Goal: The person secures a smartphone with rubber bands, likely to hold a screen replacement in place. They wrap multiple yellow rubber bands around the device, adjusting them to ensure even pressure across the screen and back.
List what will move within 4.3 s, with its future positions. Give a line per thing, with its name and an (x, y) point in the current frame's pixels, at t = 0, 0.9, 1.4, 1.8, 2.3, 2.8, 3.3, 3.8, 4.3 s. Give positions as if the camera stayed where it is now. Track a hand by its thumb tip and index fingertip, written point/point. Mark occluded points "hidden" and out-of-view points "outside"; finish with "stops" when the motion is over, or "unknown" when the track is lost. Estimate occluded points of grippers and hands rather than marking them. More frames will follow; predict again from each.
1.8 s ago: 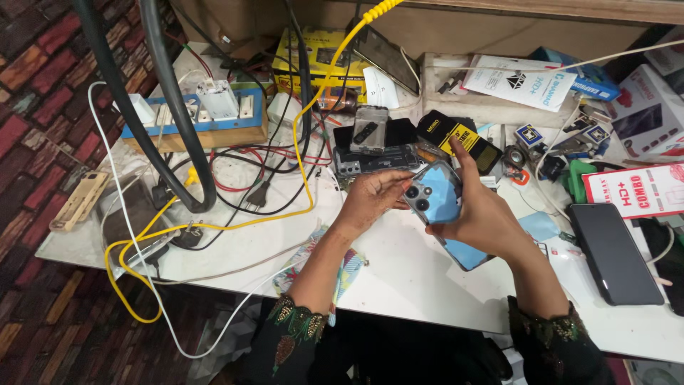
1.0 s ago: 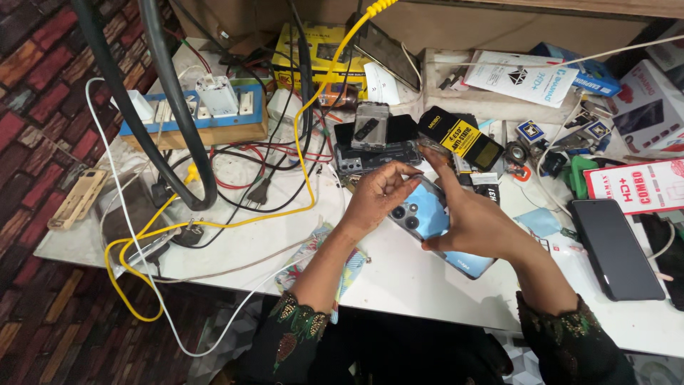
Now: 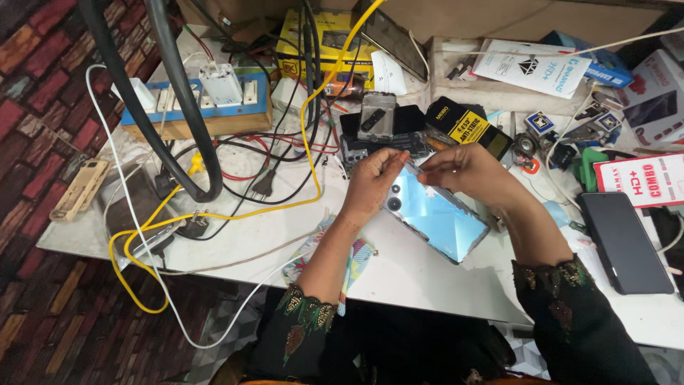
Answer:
light blue smartphone: (433, 213) (428, 200) (425, 151) (435, 145) (407, 155) (397, 146) (392, 143) (392, 147) (385, 146)
left hand: (406, 158)/(407, 165) (394, 149)/(397, 154) (358, 137)/(360, 141) (370, 140)/(376, 167) (416, 169)/(408, 144) (403, 163)/(396, 135) (400, 158)/(387, 131) (399, 160)/(384, 134) (394, 158)/(380, 137)
right hand: (430, 184)/(419, 174) (472, 198)/(457, 163) (464, 169)/(482, 143) (471, 165)/(491, 145) (443, 175)/(461, 151) (435, 192)/(451, 147) (427, 188)/(449, 148) (399, 202)/(440, 141) (414, 202)/(402, 176)

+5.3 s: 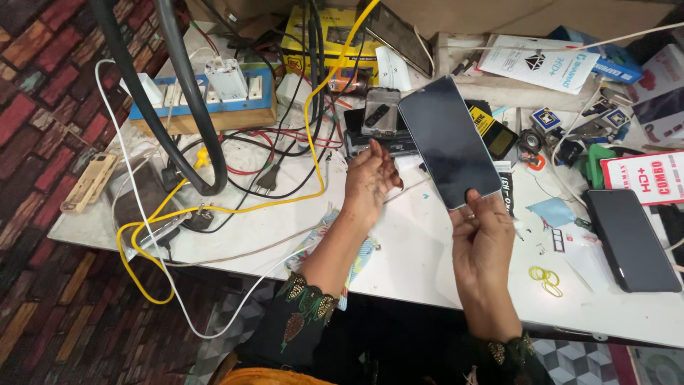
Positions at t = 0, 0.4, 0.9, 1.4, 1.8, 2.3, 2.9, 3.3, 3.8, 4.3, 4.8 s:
light blue smartphone: (449, 142) (440, 150) (409, 165) (415, 171) (423, 181) (423, 181) (421, 178) (413, 174) (410, 175) (405, 171) (409, 176)
bunch of yellow rubber bands: (546, 280) (546, 280) (546, 280) (546, 280) (546, 280) (546, 280) (546, 280) (546, 280) (548, 281) (509, 240) (443, 178)
left hand: (378, 145)/(383, 158) (393, 145)/(393, 148) (422, 167)/(412, 139) (425, 179)/(428, 146) (429, 193)/(434, 155) (432, 196)/(436, 158) (429, 191)/(433, 150) (423, 181)/(423, 150) (420, 178)/(420, 150) (416, 174)/(416, 147) (418, 181)/(419, 155)
right hand: (476, 196)/(477, 188) (466, 207)/(465, 201) (428, 219)/(428, 209) (464, 214)/(484, 196) (452, 198)/(458, 183) (452, 206)/(454, 183) (475, 204)/(466, 173) (627, 224)/(610, 235) (544, 291)/(539, 272) (517, 243)/(518, 233) (457, 185)/(449, 171)

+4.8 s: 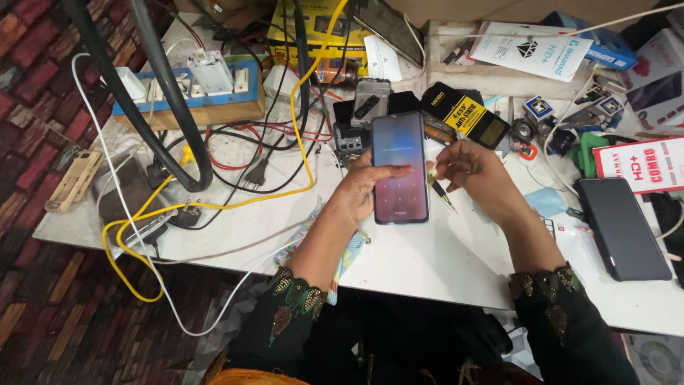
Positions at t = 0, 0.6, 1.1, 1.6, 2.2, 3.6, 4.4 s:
light blue smartphone: (400, 168) (402, 171) (417, 187) (419, 189) (423, 193) (426, 205) (413, 174)
bunch of yellow rubber bands: (433, 169) (465, 153) hidden hidden hidden hidden hidden
yellow rubber band: hidden hidden hidden hidden (465, 162) (436, 177) (457, 166)
left hand: (409, 173)/(409, 146) (413, 175)/(416, 150) (425, 192)/(434, 164) (427, 200)/(438, 172) (427, 203)/(441, 172) (437, 213)/(444, 191) (419, 174)/(425, 147)
right hand: (449, 176)/(441, 162) (470, 160)/(473, 141) (451, 168)/(463, 142) (445, 170)/(448, 144) (493, 153)/(494, 155) (429, 189)/(428, 169) (511, 172)/(508, 192)

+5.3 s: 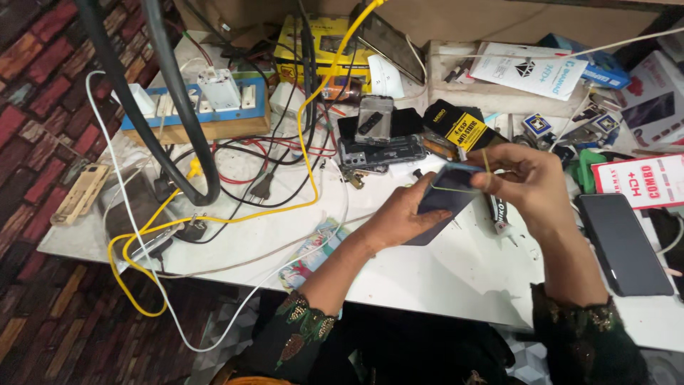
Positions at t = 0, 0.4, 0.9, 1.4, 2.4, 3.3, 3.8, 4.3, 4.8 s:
light blue smartphone: (441, 203) (445, 220) (443, 207) (426, 191) (428, 193) (424, 191) (421, 193) (411, 186) (444, 183)
yellow rubber band: (476, 176) (468, 177) (458, 179) (429, 155) (425, 157) (422, 154) (420, 157) (408, 150) (406, 158)
left hand: (449, 215)/(448, 178) (457, 227)/(463, 192) (449, 217)/(456, 177) (414, 161)/(416, 147) (402, 153)/(407, 132) (397, 158)/(397, 128) (402, 162)/(398, 131) (385, 152)/(381, 126) (344, 144)/(386, 148)
right hand: (472, 181)/(474, 157) (448, 195)/(466, 180) (489, 124)/(479, 125) (459, 187)/(463, 153) (478, 182)/(449, 163) (471, 185)/(457, 156) (459, 191)/(451, 161) (463, 187)/(442, 167) (491, 209)/(479, 177)

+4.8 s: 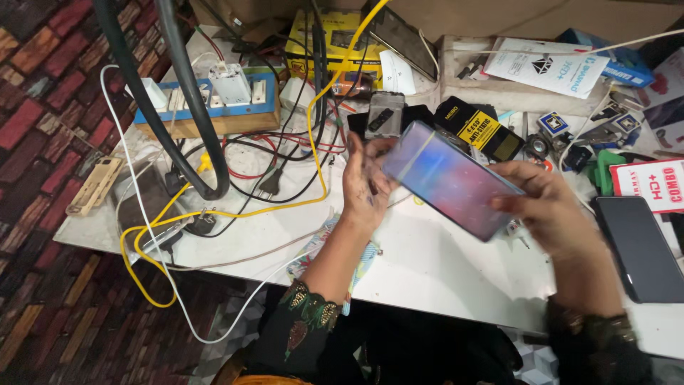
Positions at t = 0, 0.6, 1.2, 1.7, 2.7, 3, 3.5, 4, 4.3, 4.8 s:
light blue smartphone: (453, 181) (418, 150) (393, 138) (410, 152) (410, 149) (423, 160) (433, 173) (453, 199) (452, 188) (442, 174)
bunch of yellow rubber bands: hidden hidden (421, 198) (443, 177) hidden hidden hidden hidden hidden hidden
yellow rubber band: (416, 155) (408, 192) (397, 175) (407, 190) (404, 187) (416, 197) (422, 209) (420, 236) (425, 226) (426, 214)
yellow rubber band: hidden hidden hidden hidden hidden (459, 149) hidden hidden hidden (512, 170)
left hand: (353, 139)/(395, 145) (411, 155)/(416, 140) (390, 142)/(394, 129) (409, 155)/(415, 146) (409, 156)/(417, 151) (421, 163)/(426, 157) (433, 180)/(433, 170) (444, 211)/(456, 191) (443, 200)/(455, 181) (440, 188)/(442, 167)
right hand: (501, 208)/(490, 175) (486, 132)/(475, 137) (433, 199)/(430, 200) (457, 178)/(452, 177) (462, 171)/(460, 169) (460, 159)/(460, 153) (456, 174)/(453, 162) (481, 158)/(473, 156) (511, 153)/(516, 154) (509, 158)/(502, 120)

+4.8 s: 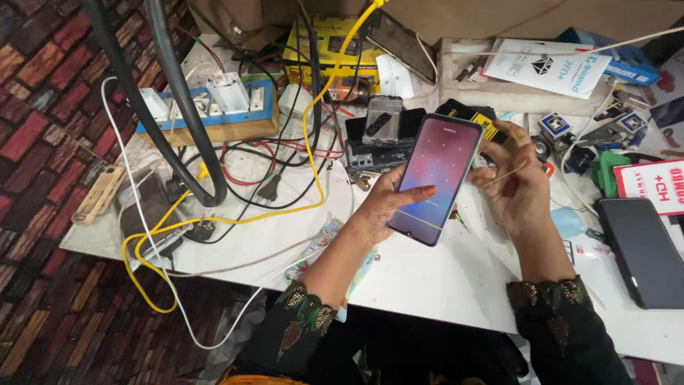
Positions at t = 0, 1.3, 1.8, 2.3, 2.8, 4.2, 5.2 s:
light blue smartphone: (435, 180) (446, 185) (442, 186) (431, 202) (415, 179) (456, 202) (446, 197)
yellow rubber band: (420, 219) (427, 224) (424, 223) (419, 233) (410, 216) (434, 239) (429, 236)
yellow rubber band: (504, 174) (447, 185) (450, 190) hidden hidden (486, 189) (462, 175)
left hand: (433, 193)/(435, 172) (439, 199)/(438, 176) (435, 196)/(424, 174) (418, 175)/(431, 186) (403, 159)/(411, 163) (448, 207)/(452, 162) (447, 188)/(436, 159)
right hand: (501, 162)/(493, 125) (447, 190)/(449, 186) (440, 185)/(442, 179) (428, 198)/(432, 190) (473, 201)/(474, 177) (505, 169)/(506, 154) (468, 150)/(462, 128)

